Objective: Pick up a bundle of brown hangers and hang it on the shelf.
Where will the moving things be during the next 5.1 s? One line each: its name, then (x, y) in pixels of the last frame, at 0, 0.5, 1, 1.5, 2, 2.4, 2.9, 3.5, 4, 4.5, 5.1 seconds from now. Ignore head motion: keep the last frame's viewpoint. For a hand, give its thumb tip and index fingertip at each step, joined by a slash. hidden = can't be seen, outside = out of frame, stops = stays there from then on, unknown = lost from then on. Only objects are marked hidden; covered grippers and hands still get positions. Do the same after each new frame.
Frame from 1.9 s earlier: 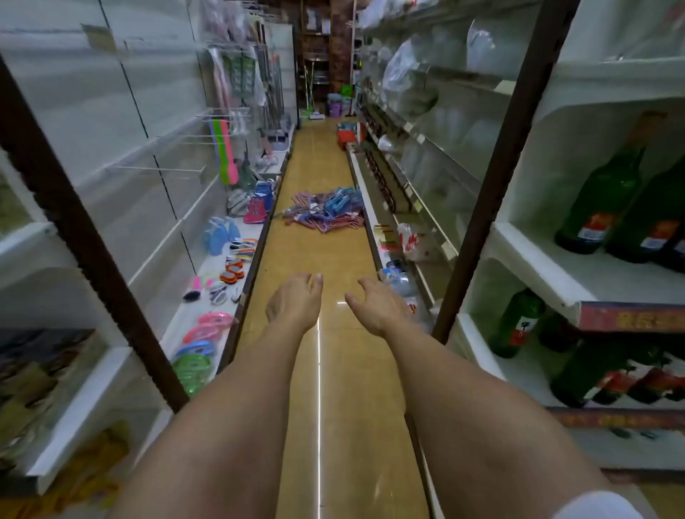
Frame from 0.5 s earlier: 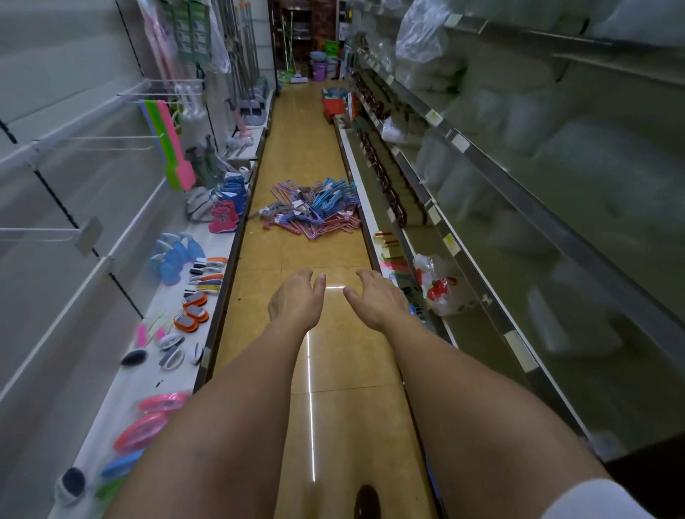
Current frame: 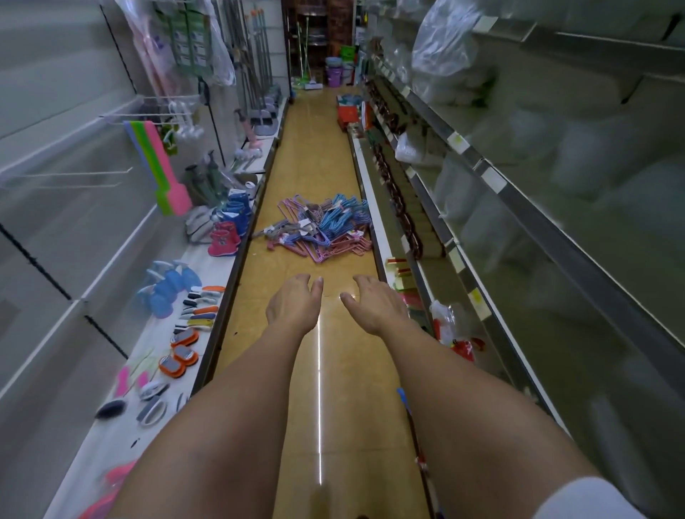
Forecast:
bundle of brown hangers: (311, 220) (311, 220) (311, 220) (311, 220) (311, 220) (311, 220) (311, 220) (311, 220) (311, 220) (315, 217) (317, 204)
left hand: (317, 274)/(305, 270) (326, 218)/(317, 223) (305, 165)/(301, 173) (300, 150)/(297, 155) (315, 131)/(310, 137) (318, 132)/(314, 139) (311, 133)/(309, 139) (315, 191)/(313, 193) (317, 208)/(317, 211) (315, 209)/(318, 210) (309, 189)/(309, 187)
right hand: (342, 291)/(355, 272) (347, 231)/(357, 223) (327, 173)/(335, 171) (322, 155)/(329, 154) (338, 136)/(344, 132) (338, 136)/(343, 133) (329, 136)/(336, 135) (323, 188)/(327, 186) (318, 208)/(322, 212) (316, 209)/(318, 215) (313, 187)/(323, 192)

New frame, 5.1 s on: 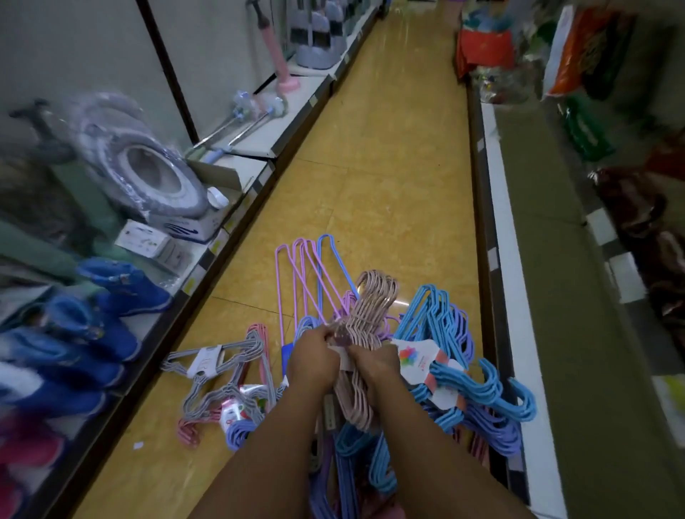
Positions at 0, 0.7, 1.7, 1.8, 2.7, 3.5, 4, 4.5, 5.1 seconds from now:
bundle of brown hangers: (355, 348) (244, 170) hidden hidden hidden hidden hidden hidden hidden
left hand: (323, 351)/(332, 325) (27, 10)/outside unknown

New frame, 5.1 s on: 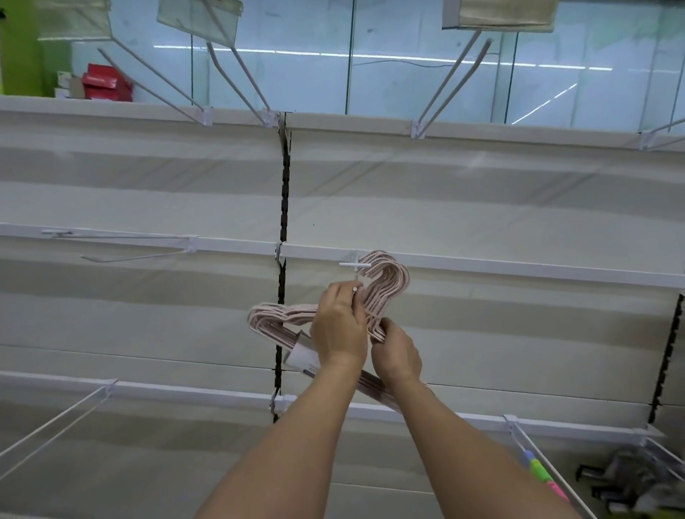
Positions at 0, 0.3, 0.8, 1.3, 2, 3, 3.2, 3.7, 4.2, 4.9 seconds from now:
bundle of brown hangers: (345, 340) (327, 345) (348, 352) (355, 350) (361, 349) (356, 387) (352, 402) (349, 425) (339, 386) (346, 367)
left hand: (359, 283)/(361, 284) (356, 288)/(356, 289) (355, 293)/(354, 285) (346, 317)/(337, 307) (356, 291)/(347, 283) (348, 322)/(339, 294) (348, 331)/(335, 300) (344, 337)/(343, 328) (339, 311)/(334, 281) (351, 282)/(351, 264)
right hand: (386, 345)/(375, 324) (350, 343)/(354, 342) (384, 352)/(370, 337) (389, 352)/(374, 330) (395, 346)/(382, 324) (399, 383)/(382, 340) (398, 396)/(378, 354) (348, 377)/(357, 332) (351, 289)/(351, 289) (364, 277)/(362, 276)

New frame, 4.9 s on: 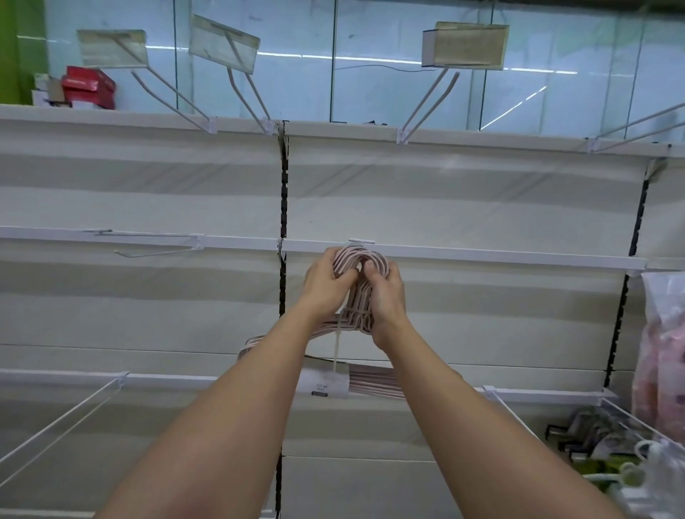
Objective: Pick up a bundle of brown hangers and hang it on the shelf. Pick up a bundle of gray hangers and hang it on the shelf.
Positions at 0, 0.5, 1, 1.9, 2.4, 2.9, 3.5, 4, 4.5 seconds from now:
bundle of brown hangers: (351, 337) (357, 330) (352, 329) (350, 332) (355, 332) (352, 319) stops
left hand: (354, 267)/(352, 253) (355, 263)/(354, 252) (352, 267)/(357, 246) (341, 294)/(321, 281) (349, 315)/(340, 303) (348, 303)/(341, 300) (345, 305)/(335, 295) (377, 365)/(355, 350) (433, 505)/(410, 485)
right hand: (363, 263)/(362, 262) (370, 253)/(373, 250) (364, 257)/(365, 250) (354, 271)/(364, 267) (367, 312)/(365, 309) (362, 302)/(362, 307) (363, 306)/(369, 302) (411, 354)/(419, 346) outside

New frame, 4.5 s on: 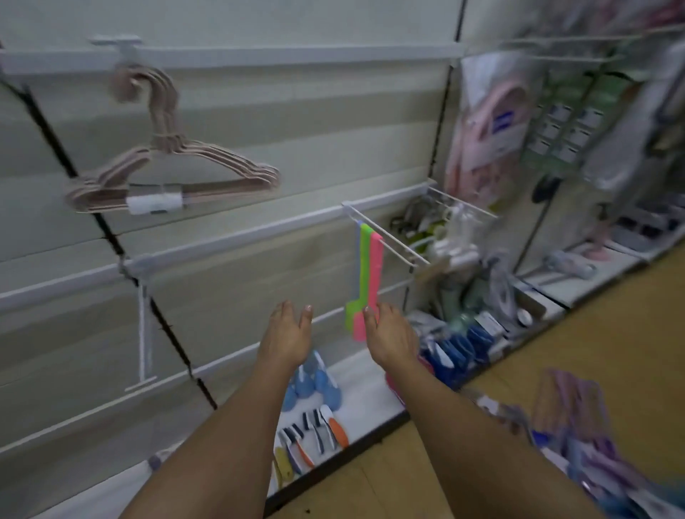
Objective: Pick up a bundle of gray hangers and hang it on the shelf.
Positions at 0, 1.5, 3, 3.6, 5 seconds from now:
bundle of gray hangers: hidden (601, 388) (504, 424) (507, 426) outside
left hand: (306, 307)/(287, 301) (636, 404)/(603, 389) (524, 447)/(508, 442) (519, 438)/(512, 442) (662, 352)/(676, 334)
right hand: (369, 308)/(376, 310) outside (530, 449)/(537, 445) (536, 445)/(539, 446) (668, 315)/(682, 313)

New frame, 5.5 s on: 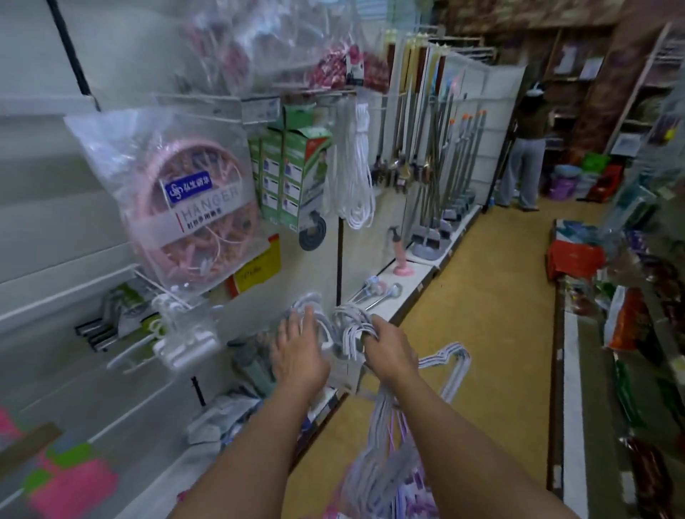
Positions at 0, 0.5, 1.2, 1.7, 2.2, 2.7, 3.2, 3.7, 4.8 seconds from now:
bundle of gray hangers: (380, 401) (324, 405) (202, 447) outside outside outside hidden hidden hidden
left hand: (324, 347)/(307, 302) (291, 364)/(282, 368) (164, 431)/(166, 436) outside outside unknown
right hand: (366, 331)/(360, 323) (325, 340)/(327, 318) (213, 366)/(226, 362) outside/(69, 459) outside unknown

